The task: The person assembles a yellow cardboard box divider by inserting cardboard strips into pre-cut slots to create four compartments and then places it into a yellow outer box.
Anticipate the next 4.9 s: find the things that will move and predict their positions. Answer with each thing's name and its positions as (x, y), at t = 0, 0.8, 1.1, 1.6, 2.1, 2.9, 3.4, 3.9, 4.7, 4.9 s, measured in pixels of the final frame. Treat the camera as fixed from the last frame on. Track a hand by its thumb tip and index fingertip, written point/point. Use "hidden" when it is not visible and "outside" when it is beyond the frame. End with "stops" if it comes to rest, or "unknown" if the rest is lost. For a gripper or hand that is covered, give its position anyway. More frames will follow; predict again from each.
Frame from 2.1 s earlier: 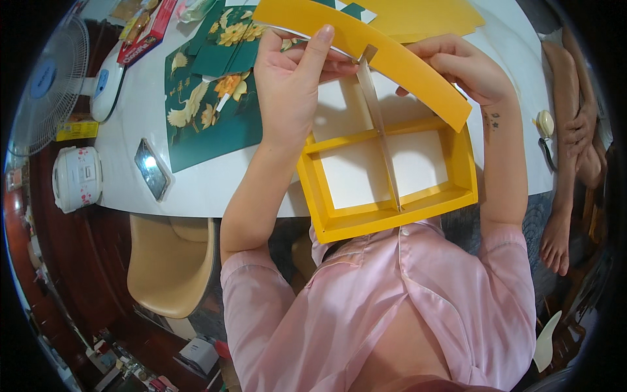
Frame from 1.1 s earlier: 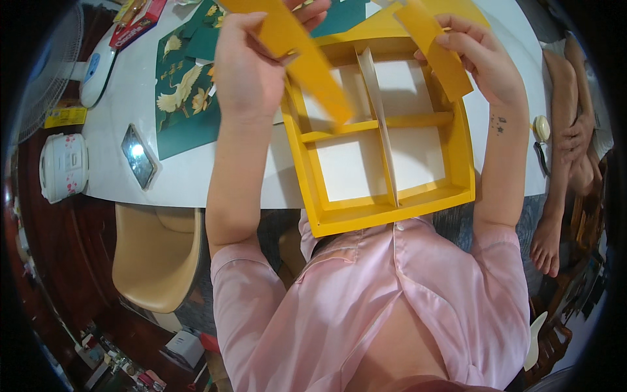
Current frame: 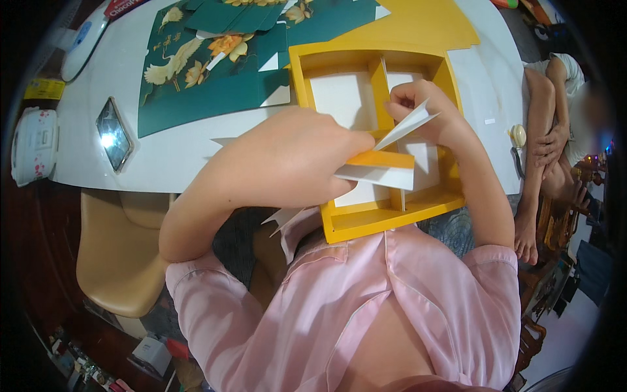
yellow slotted cardboard strip: (388, 127) (395, 125) (418, 111) (462, 59) (468, 52) outside outside outside (484, 10) (479, 13)
yellow slotted cardboard strip: (377, 169) (376, 199) (371, 202) (349, 32) outside outside outside outside outside outside
yellow slotted cardboard strip: (404, 127) (398, 161) (399, 186) (296, 34) (378, 5) (420, 38) (431, 44) stops
left hand: (327, 185)/(345, 156) (336, 203)/(348, 180) (334, 208)/(345, 186) (339, 20)/(338, 22) (432, 2)/(411, 2) outside outside outside outside outside
right hand: (389, 108)/(409, 117) (400, 111)/(412, 121) (424, 96)/(425, 114) (488, 42)/(477, 49) (486, 38)/(474, 44) (495, 26)/(482, 14) (492, 23)/(480, 12) (493, 25)/(483, 17) (478, 22)/(464, 11) (469, 23)/(454, 11)

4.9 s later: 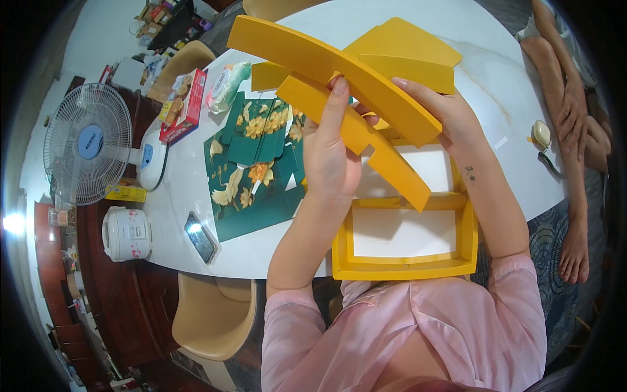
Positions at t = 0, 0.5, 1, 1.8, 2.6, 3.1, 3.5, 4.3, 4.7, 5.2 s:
yellow cardboard box tray: (406, 204) (406, 204) (406, 204) (406, 204) (406, 204) (406, 204) (406, 204) (410, 227) (405, 225) (402, 228)
yellow slotted cardboard strip: (392, 72) (399, 87) (409, 144) (333, 148) (310, 192) (319, 191) hidden hidden hidden hidden
yellow slotted cardboard strip: (338, 65) (366, 93) (460, 141) (421, 197) (421, 221) (414, 218) (419, 219) (424, 218) (417, 215) (412, 220)
yellow slotted cardboard strip: (364, 143) (342, 139) (376, 141) (347, 167) (338, 215) (343, 216) (307, 194) (361, 140) hidden hidden
left hand: (336, 84)/(340, 74) (335, 87)/(334, 75) (319, 98)/(309, 90) (353, 181)/(329, 177) (336, 224)/(315, 217) (341, 226)/(322, 221) (308, 203)/(288, 191) (353, 153)/(338, 143) (348, 153)/(332, 142) (348, 157)/(332, 151)
right hand: (398, 82)/(389, 74) (418, 81)/(413, 63) (453, 81)/(447, 77) (423, 193)/(437, 200) (417, 225)/(437, 225) (410, 225)/(432, 226) (412, 225)/(435, 229) (422, 220)/(446, 224) (415, 219)/(439, 222) (411, 227)/(437, 227)

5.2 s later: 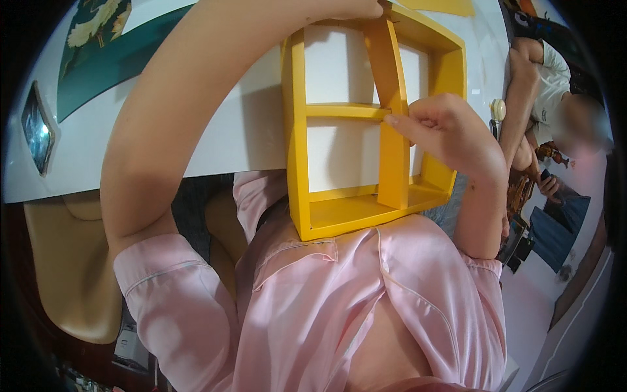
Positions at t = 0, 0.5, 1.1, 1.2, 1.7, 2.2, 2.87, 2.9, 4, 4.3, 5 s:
yellow cardboard box tray: (372, 118) (371, 106) (371, 106) (371, 106) (371, 106) (371, 106) (377, 93) stops
yellow slotted cardboard strip: (394, 113) (391, 106) (391, 102) (397, 101) (400, 97) (399, 98) (395, 90) (394, 90) (373, 92) (403, 88) (397, 93)
right hand: (395, 121)/(423, 133) (386, 137)/(399, 141) (383, 124)/(398, 137) (390, 114)/(402, 131) (395, 108)/(404, 127) (396, 118)/(407, 134) (415, 113)/(417, 108) (412, 117)/(412, 107) (376, 140)/(384, 156) (413, 113)/(413, 104) (397, 34)/(400, 53)

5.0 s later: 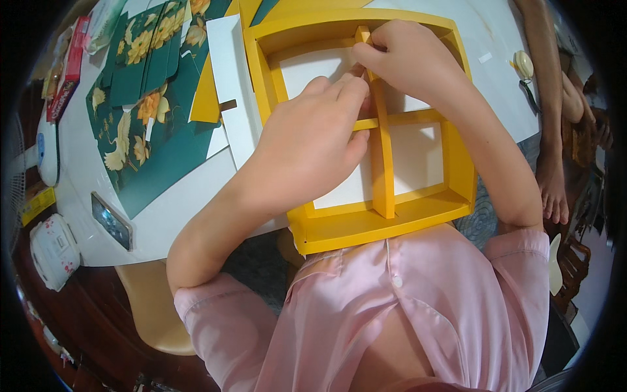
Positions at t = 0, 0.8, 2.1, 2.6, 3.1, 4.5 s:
yellow cardboard box tray: (362, 127) (356, 127) (359, 119) (354, 97) (361, 82) (377, 83)
yellow slotted cardboard strip: (379, 120) (373, 118) (378, 111) (368, 86) (367, 75) (391, 76)
left hand: (359, 131)/(357, 104) (351, 122)/(362, 91) (360, 229)/(361, 218) (367, 209)/(374, 187) (376, 185)/(395, 144) (387, 187)/(408, 137)
right hand: (358, 52)/(378, 64) (407, 84)/(406, 70) (383, 188)/(402, 185) (404, 125)/(426, 126) outside (373, 8)/(392, 6)

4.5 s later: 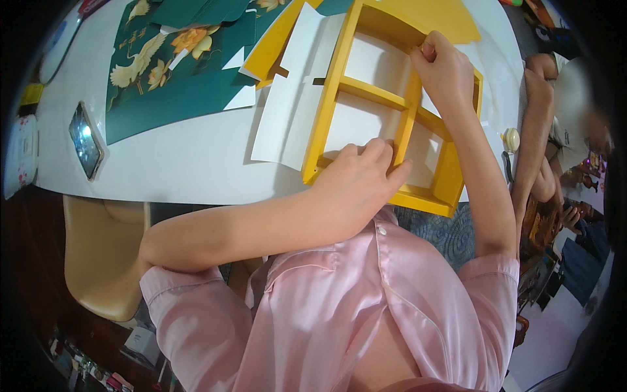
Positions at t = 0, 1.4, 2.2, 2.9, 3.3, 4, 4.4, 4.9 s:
yellow cardboard box tray: (394, 110) (392, 125) (376, 129) (381, 127) (380, 124) (375, 130) (379, 132) (386, 132)
yellow slotted cardboard strip: (409, 108) (400, 122) (400, 122) (400, 122) (400, 122) (381, 126) (389, 130) (392, 127)
left hand: (372, 198)/(404, 161) (350, 89)/(353, 29) (416, 146)/(422, 140) (288, 104)/(301, 52) (308, 110)/(309, 52) (374, 185)/(369, 163) (383, 189)/(377, 168) (395, 188)/(388, 163)
right hand: (413, 53)/(428, 57) (463, 151)/(471, 109) (449, 160)/(459, 121) (449, 151)/(452, 131) (443, 145)/(443, 142) (438, 150)/(439, 139) (416, 87)/(427, 93) (395, 60)/(417, 85)

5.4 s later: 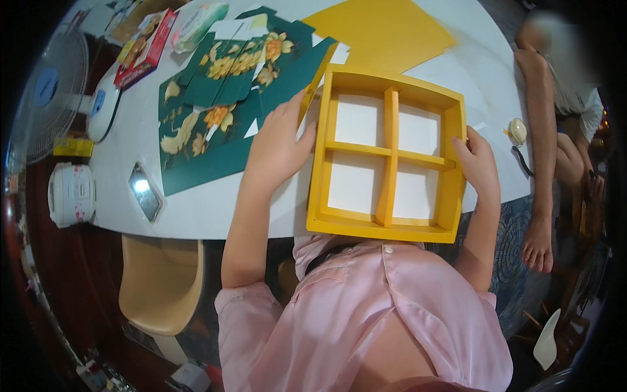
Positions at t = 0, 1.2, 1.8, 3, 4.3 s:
yellow cardboard box tray: (389, 154) (459, 52) stops
yellow slotted cardboard strip: (315, 83) (362, 73) (381, 70) (337, 89) (348, 76)
yellow slotted cardboard strip: (391, 154) (459, 48) stops
yellow slotted cardboard strip: hidden (338, 71) (340, 92) (360, 90) (355, 92)
left hand: (312, 131)/(299, 94) (328, 96)/(330, 80) (330, 105)/(335, 102) (332, 100)/(346, 125) (342, 96)/(346, 83)
right hand: (454, 139)/(454, 134) (370, 58)/(358, 60) (371, 72)/(366, 71) (366, 110)/(359, 93) (371, 104)/(365, 83)

